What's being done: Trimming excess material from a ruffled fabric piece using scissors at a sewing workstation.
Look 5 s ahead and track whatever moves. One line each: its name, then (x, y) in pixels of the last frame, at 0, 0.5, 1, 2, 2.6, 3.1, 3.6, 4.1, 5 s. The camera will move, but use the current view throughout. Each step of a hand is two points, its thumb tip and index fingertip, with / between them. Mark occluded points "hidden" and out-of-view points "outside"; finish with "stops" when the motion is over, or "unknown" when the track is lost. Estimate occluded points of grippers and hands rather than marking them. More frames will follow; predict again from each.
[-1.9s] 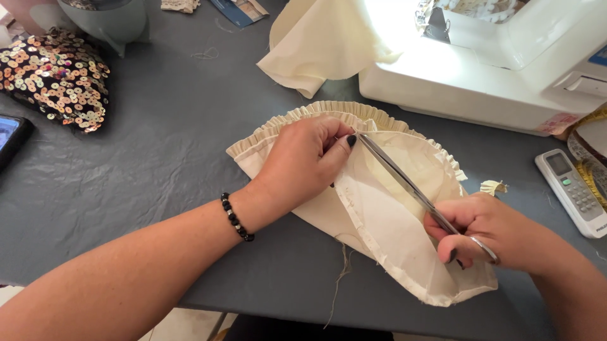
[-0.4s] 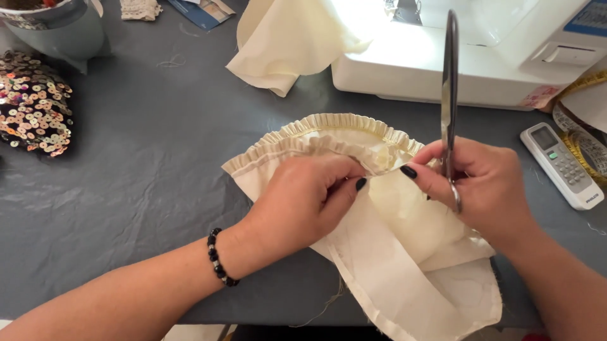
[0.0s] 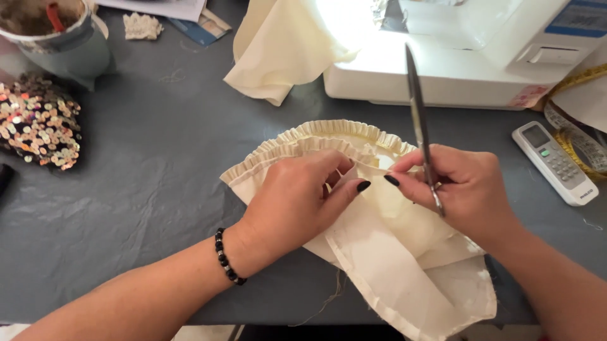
metal scissors: (423, 137) (402, 125) (419, 211) (413, 204) (413, 205) (450, 159) (398, 152) (400, 154) (402, 205)
cream ruffled fabric piece: (370, 218) (380, 213) (351, 204) (346, 205) (349, 205) (351, 210) (372, 226) (372, 228) (342, 204)
left hand: (352, 183)/(340, 186) (344, 179)/(340, 197) (313, 164)/(305, 182) (313, 163)/(309, 181) (318, 162)/(304, 181) (327, 173)/(318, 186) (355, 193)/(355, 202) (362, 194)/(351, 192) (309, 159)/(308, 179)
right hand: (396, 180)/(398, 176) (387, 158)/(398, 158) (456, 254)/(457, 244) (425, 252)/(454, 244) (426, 249)/(454, 244) (430, 223)/(419, 198) (381, 189)/(388, 182) (384, 194)/(387, 188) (445, 253)/(433, 253)

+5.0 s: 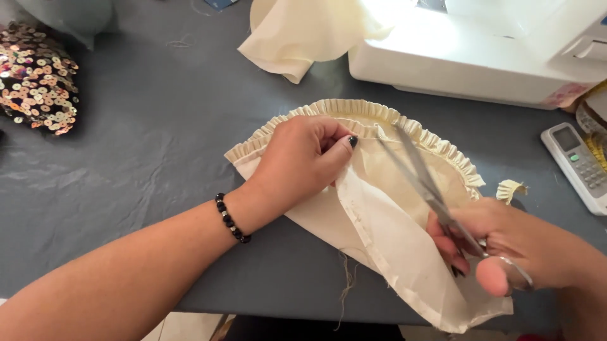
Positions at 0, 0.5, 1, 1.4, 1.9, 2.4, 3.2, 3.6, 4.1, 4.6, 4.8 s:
metal scissors: (438, 206) (424, 207) (426, 207) (427, 206) (427, 206) (414, 114) (406, 127) (421, 184) (427, 138) (428, 128) (467, 116)
cream ruffled fabric piece: (370, 199) (368, 201) (367, 199) (368, 198) (368, 199) (376, 205) (385, 206) (439, 275) (418, 232) (401, 229) (395, 215)
left hand: (337, 146)/(335, 169) (336, 147)/(337, 169) (336, 145)/(336, 162) (335, 146)/(329, 162) (333, 145)/(328, 163) (357, 156)/(361, 170) (364, 181)/(353, 173) (404, 268)/(392, 280) (385, 181)/(378, 195) (368, 189)/(371, 197) (351, 173)/(348, 188)
right hand: (499, 267)/(463, 258) (465, 261)/(464, 252) (430, 256)/(457, 250) (422, 251)/(439, 256) (424, 254)/(450, 250) (395, 162)/(413, 162) (398, 169)/(402, 154) (430, 217)/(424, 215) (419, 179)/(425, 179) (412, 164)/(413, 156) (423, 158)/(440, 160)

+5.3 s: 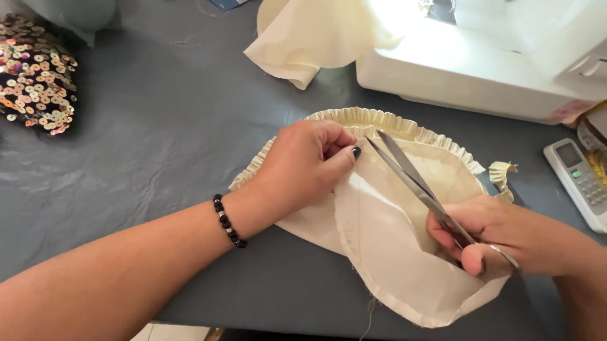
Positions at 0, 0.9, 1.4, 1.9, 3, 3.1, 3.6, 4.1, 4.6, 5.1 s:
metal scissors: (434, 206) (434, 211) (435, 210) (438, 219) (478, 147) (474, 140) (459, 206) (439, 215) stops
cream ruffled fabric piece: (377, 208) (375, 211) (375, 210) (375, 212) (406, 240) (404, 237) (382, 210) (375, 213) stops
left hand: (343, 156)/(345, 169) (344, 158)/(348, 168) (342, 159)/(347, 167) (343, 159)/(344, 170) (373, 202)/(382, 212) (369, 201)/(383, 210) (344, 164)/(353, 181) (341, 162)/(353, 174) (342, 163)/(356, 170) (342, 162)/(351, 169)
right hand: (472, 258)/(460, 252) (452, 261)/(472, 258) (436, 262)/(471, 251) (477, 281)/(474, 262) (433, 188)/(437, 182) (433, 180)/(437, 177) (507, 283)/(467, 259) (444, 269)/(478, 261) (449, 271)/(481, 260) (444, 260)/(480, 256)

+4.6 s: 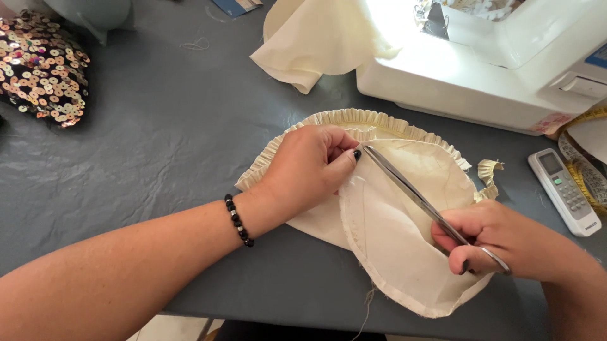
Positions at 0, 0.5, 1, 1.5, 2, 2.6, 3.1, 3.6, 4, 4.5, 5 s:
metal scissors: (430, 210) (432, 210) (432, 210) (447, 218) (434, 214) (432, 212) (431, 210) (477, 172) (469, 148) (474, 175) (460, 138)
cream ruffled fabric piece: (373, 206) (373, 204) (372, 204) (372, 205) (373, 204) (373, 204) (373, 204) (384, 212) (402, 233) (410, 236) (408, 235)
left hand: (344, 158)/(355, 166) (343, 158)/(351, 165) (342, 159)/(351, 166) (342, 161)/(351, 165) (342, 162)/(354, 166) (344, 162)/(349, 171) (344, 161)/(349, 168) (356, 174)/(361, 180) (384, 204)/(395, 208) (395, 204)/(380, 207) (385, 201)/(375, 215)
right hand: (441, 262)/(470, 254) (436, 254)/(469, 251) (439, 263)/(468, 252) (497, 270)/(461, 261) (463, 259)/(468, 257) (443, 260)/(468, 254) (429, 258)/(466, 249) (450, 241)/(447, 210) (431, 191)/(431, 186) (430, 206)/(431, 196) (427, 180)/(429, 176)

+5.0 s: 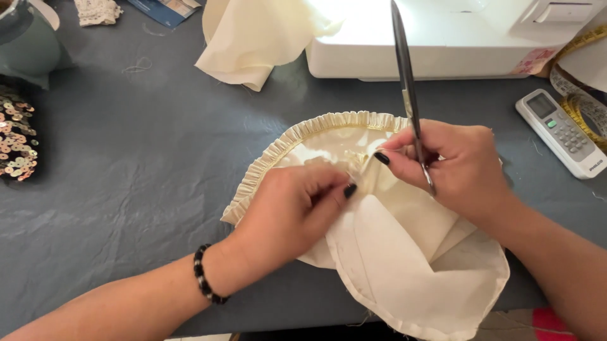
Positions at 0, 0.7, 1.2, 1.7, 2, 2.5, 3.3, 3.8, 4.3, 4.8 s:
metal scissors: (412, 106) (411, 198) (410, 194) (412, 189) (415, 186) (447, 139) (438, 99) (399, 198) (401, 194) (405, 193)
cream ruffled fabric piece: (373, 220) (340, 207) (342, 206) (339, 203) (339, 203) (352, 209) (367, 216) (341, 204) stops
left hand: (340, 191)/(332, 207) (296, 163)/(305, 182) (300, 163)/(305, 177) (294, 158)/(277, 174) (295, 162)/(285, 179) (315, 179)/(326, 187) (316, 189)/(333, 202) (291, 164)/(302, 177) (293, 163)/(298, 177) (292, 165)/(292, 179)
right hand: (387, 157)/(389, 152) (433, 262)/(460, 235) (427, 252)/(455, 233) (421, 240)/(455, 221) (445, 245)/(459, 223) (421, 215)/(419, 182) (411, 185)/(422, 159) (432, 253)/(440, 235) (431, 247)/(444, 230) (417, 246)/(444, 228)

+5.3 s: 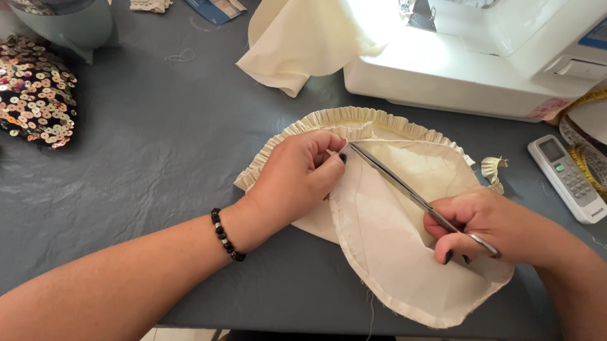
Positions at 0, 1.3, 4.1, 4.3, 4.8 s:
metal scissors: (426, 206) (426, 208) (456, 136) (475, 131) (481, 143)
cream ruffled fabric piece: (370, 208) (371, 210) (399, 227) (398, 229) (407, 231)
left hand: (329, 165)/(347, 166) (333, 168)/(358, 174) unknown
right hand: (429, 255)/(460, 241) (431, 265)/(459, 243) (419, 179)/(424, 175) (431, 178)/(431, 171) (435, 183)/(441, 174)

